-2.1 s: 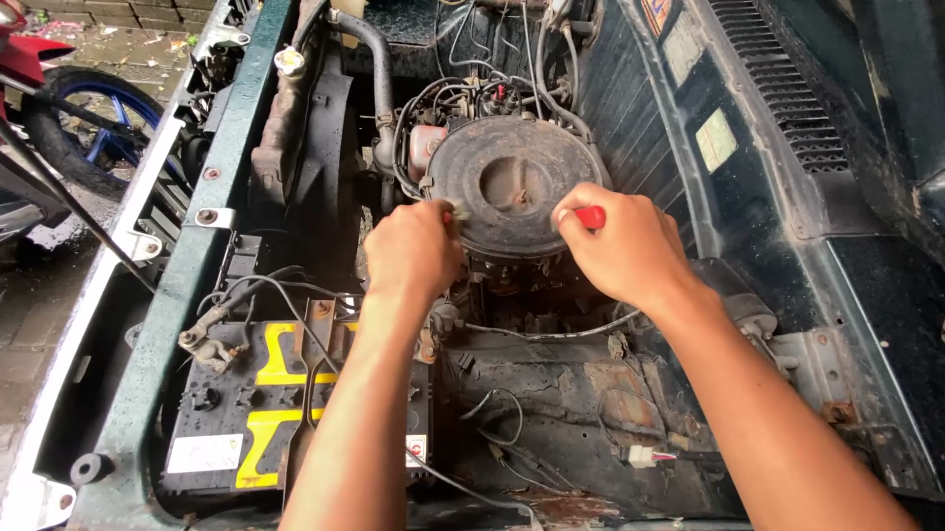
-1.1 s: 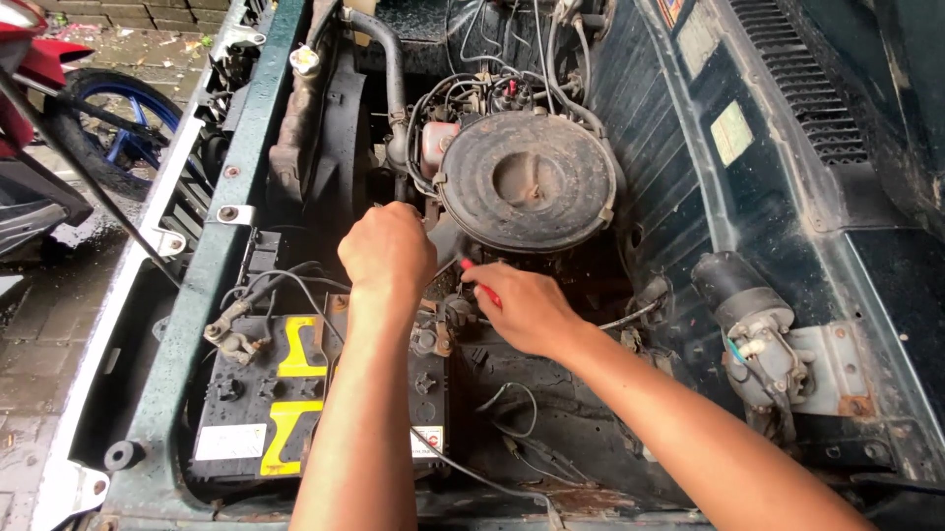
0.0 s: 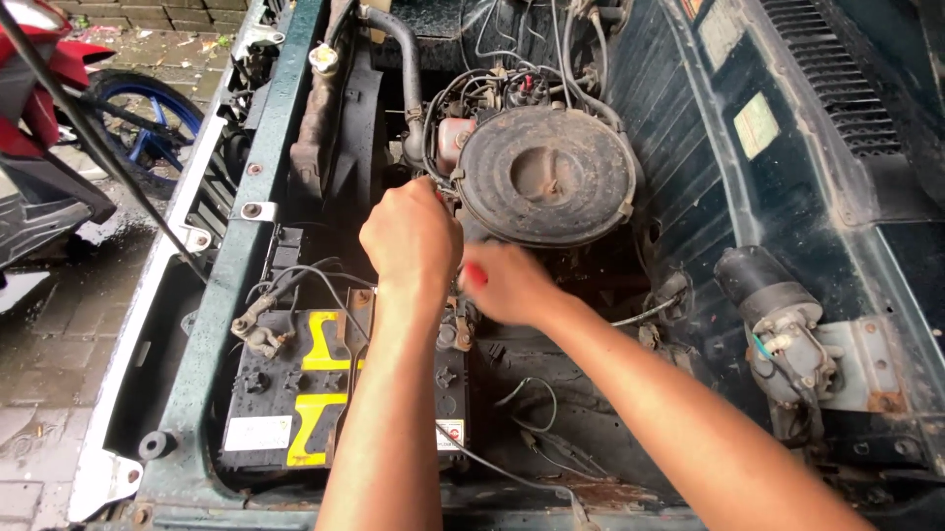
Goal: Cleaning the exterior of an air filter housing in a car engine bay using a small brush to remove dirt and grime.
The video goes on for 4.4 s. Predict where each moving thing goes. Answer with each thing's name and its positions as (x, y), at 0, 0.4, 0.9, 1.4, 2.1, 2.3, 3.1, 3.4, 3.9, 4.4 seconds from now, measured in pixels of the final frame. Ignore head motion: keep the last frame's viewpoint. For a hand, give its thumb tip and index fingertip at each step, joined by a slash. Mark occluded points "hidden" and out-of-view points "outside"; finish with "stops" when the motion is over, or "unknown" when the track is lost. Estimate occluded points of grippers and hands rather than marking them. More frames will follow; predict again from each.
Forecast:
red brush with pale bristles: (440, 191) (451, 187) (426, 200) (428, 189) (416, 188) (418, 191) (429, 191) (418, 188) stops
red brush with dark bristles: (472, 276) (482, 258) (466, 253) (455, 266) (436, 280) (463, 239) (472, 241) (475, 242) (471, 238) hidden
left hand: (426, 210)/(433, 204) (442, 212)/(453, 199) (428, 217)/(434, 200) (430, 202)/(439, 183) (416, 203)/(423, 185) (418, 206)/(425, 188) (426, 209)/(434, 189) (414, 206)/(425, 187) (409, 209)/(421, 190) (413, 212)/(423, 195)
right hand: (463, 271)/(464, 281) (476, 257)/(487, 278) (461, 257)/(461, 247) (448, 268)/(445, 265) (426, 278)/(437, 295) (462, 242)/(466, 248) (425, 294)/(438, 310) (467, 242)/(478, 251) stops

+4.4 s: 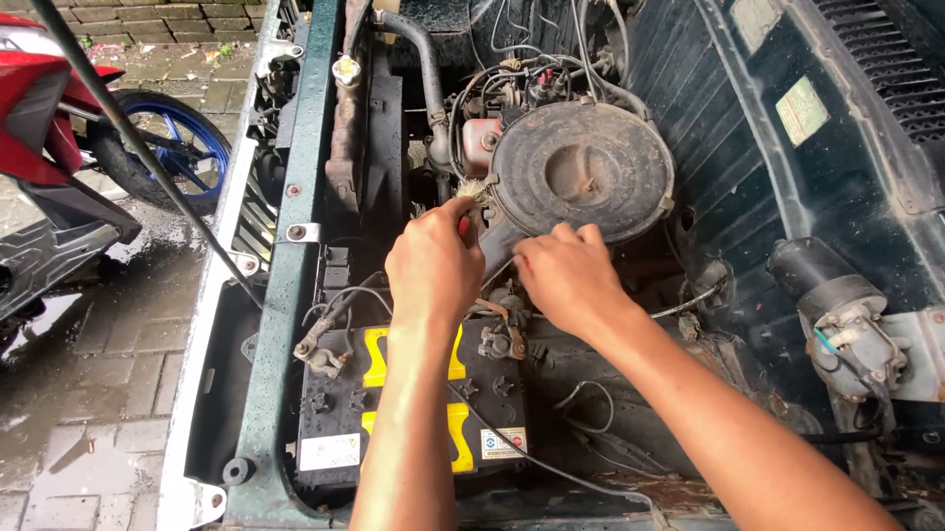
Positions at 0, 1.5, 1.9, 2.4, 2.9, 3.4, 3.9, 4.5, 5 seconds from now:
red brush with pale bristles: (468, 209) (495, 262) (541, 300) (470, 237) (459, 241) (477, 237) (483, 219) stops
red brush with dark bristles: hidden (593, 294) (595, 307) (607, 309) (614, 309) (580, 332) (545, 358) stops
left hand: (467, 228)/(473, 209) (493, 276)/(505, 260) (534, 323)/(533, 312) (476, 252)/(479, 245) (466, 265)/(470, 236) (484, 244)/(485, 234) (489, 224)/(497, 214) stops
right hand: (518, 258)/(527, 266) (592, 298)/(590, 307) (585, 307)/(595, 323) (594, 311)/(603, 323) (600, 311)/(608, 323) (572, 335)/(575, 347) (536, 363)/(555, 371) (533, 367)/(545, 375) (534, 369)/(551, 382)

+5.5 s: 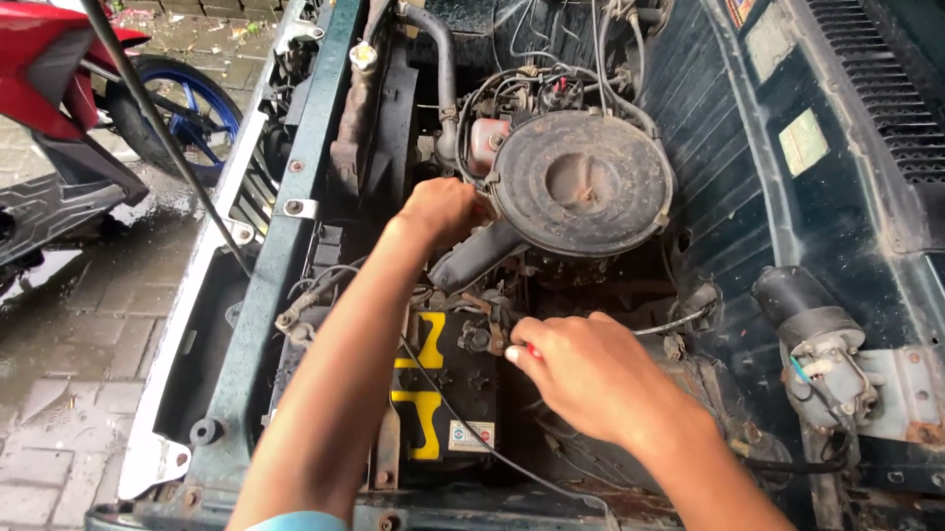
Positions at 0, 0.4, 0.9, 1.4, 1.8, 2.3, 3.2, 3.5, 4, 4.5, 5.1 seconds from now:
red brush with pale bristles: (475, 208) (478, 209) (476, 208) (432, 252) (451, 193) (473, 223) (447, 192) (451, 196) (462, 200) stops
red brush with dark bristles: (527, 350) (517, 335) (523, 335) (540, 330) (552, 315) (552, 304) (490, 273) (482, 275) (483, 277) (486, 280) (491, 284)
left hand: (482, 210)/(469, 220) (487, 212)/(484, 219) (490, 213)/(482, 221) (440, 257)/(435, 258) (458, 209)/(473, 189) (471, 239)/(487, 219) (455, 208)/(459, 193) (458, 210)/(464, 195) (468, 213)/(473, 201) (469, 211)/(473, 198) (477, 216)/(479, 205)
right hand: (512, 352)/(525, 363) (503, 347)/(521, 355) (507, 340)/(530, 352) (528, 338)/(531, 346) (545, 322)/(542, 323) (541, 307)/(541, 303) (494, 271)/(487, 278) (480, 277)/(484, 298) (467, 279)/(483, 293) (467, 284)/(467, 306) (472, 285)/(486, 299)

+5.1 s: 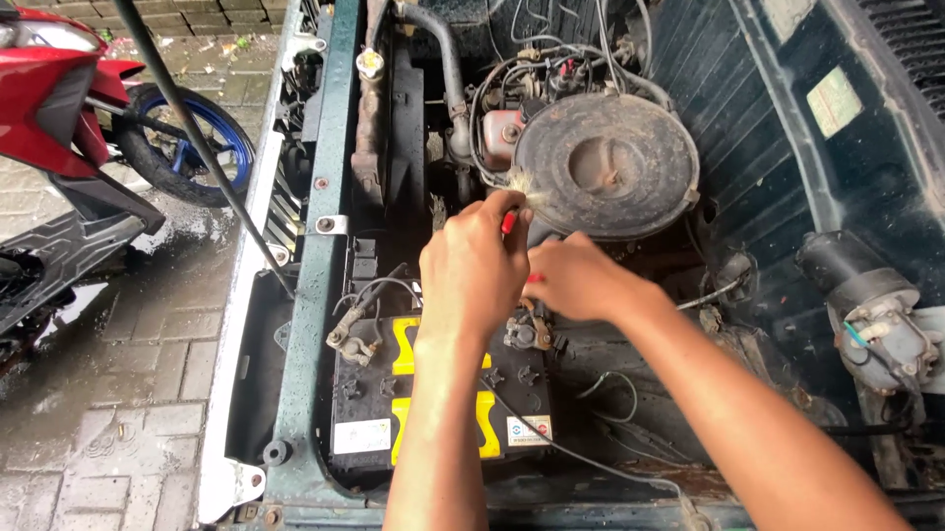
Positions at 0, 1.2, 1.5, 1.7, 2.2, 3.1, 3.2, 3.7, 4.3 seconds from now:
red brush with pale bristles: (512, 207) (524, 211) (525, 209) (520, 208) (518, 206) (486, 188) (488, 190) (464, 176) (467, 179)
red brush with dark bristles: (533, 280) hidden hidden hidden (542, 252) (542, 222) (533, 232) (514, 272) (521, 245)
left hand: (524, 219)/(522, 207) (535, 222)/(532, 212) (534, 221)/(533, 208) (531, 220)/(529, 206) (527, 221)/(526, 208) (497, 197)/(494, 183) (497, 196)/(496, 184) (476, 182)/(471, 164) (480, 183)/(475, 168)
right hand: (515, 283)/(529, 295) (522, 281)/(527, 300) (515, 281)/(530, 303) (524, 284)/(555, 302) (543, 260)/(540, 284) (533, 224)/(536, 252) (519, 236)/(525, 262) (508, 264)/(521, 288) (516, 225)/(518, 242)

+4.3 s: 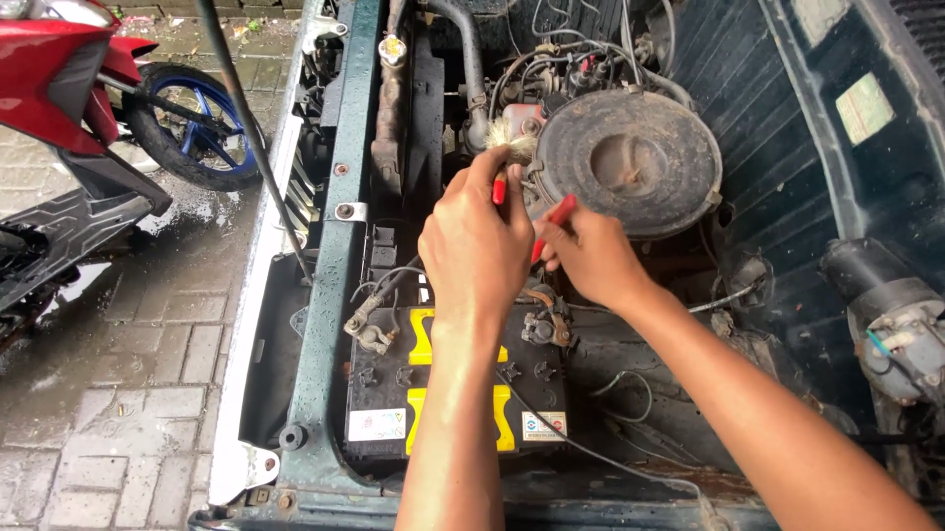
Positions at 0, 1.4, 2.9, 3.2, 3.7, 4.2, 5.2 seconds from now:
red brush with pale bristles: (501, 168) (500, 170) (498, 170) (502, 170) (532, 230) (544, 252) (542, 256)
red brush with dark bristles: (545, 239) (541, 262) (547, 251) (533, 256) (606, 250) (606, 268) (623, 322)
left hand: (514, 173)/(509, 158) (512, 177)/(506, 161) (508, 177)/(502, 161) (514, 178)/(507, 161) (541, 239)/(536, 235) (543, 268)/(550, 256) (536, 277)/(543, 262)
right hand: (541, 218)/(542, 236) (530, 251)/(544, 277) (531, 242)/(545, 257) (520, 258)/(527, 279) (607, 254)/(599, 255) (610, 265)/(599, 268) (618, 301)/(620, 323)

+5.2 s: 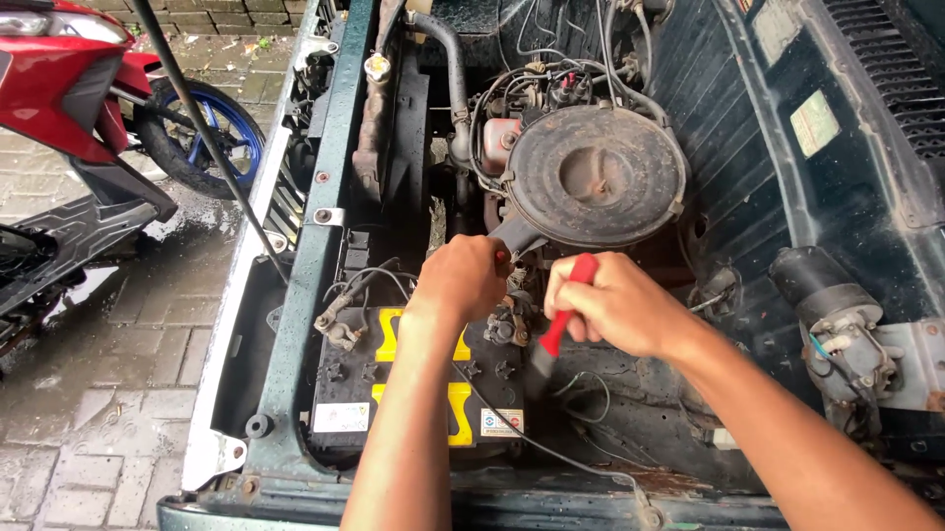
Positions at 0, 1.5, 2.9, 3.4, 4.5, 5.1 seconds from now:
red brush with pale bristles: (501, 260) (477, 287) (463, 230) (472, 211) (520, 221) (523, 219)
red brush with dark bristles: (561, 320) (581, 301) (529, 329) (511, 294) (608, 215) (643, 210)
left hand: (493, 280)/(502, 266) (480, 296)/(480, 295) (467, 241)/(467, 233) (480, 215)/(482, 210) (519, 234)/(530, 220) (523, 234)/(534, 216)
right hand: (556, 300)/(558, 321) (565, 298)/(583, 323) (521, 330)/(522, 344) (501, 295)/(501, 296) (603, 223)/(595, 211) (628, 211)/(624, 202)

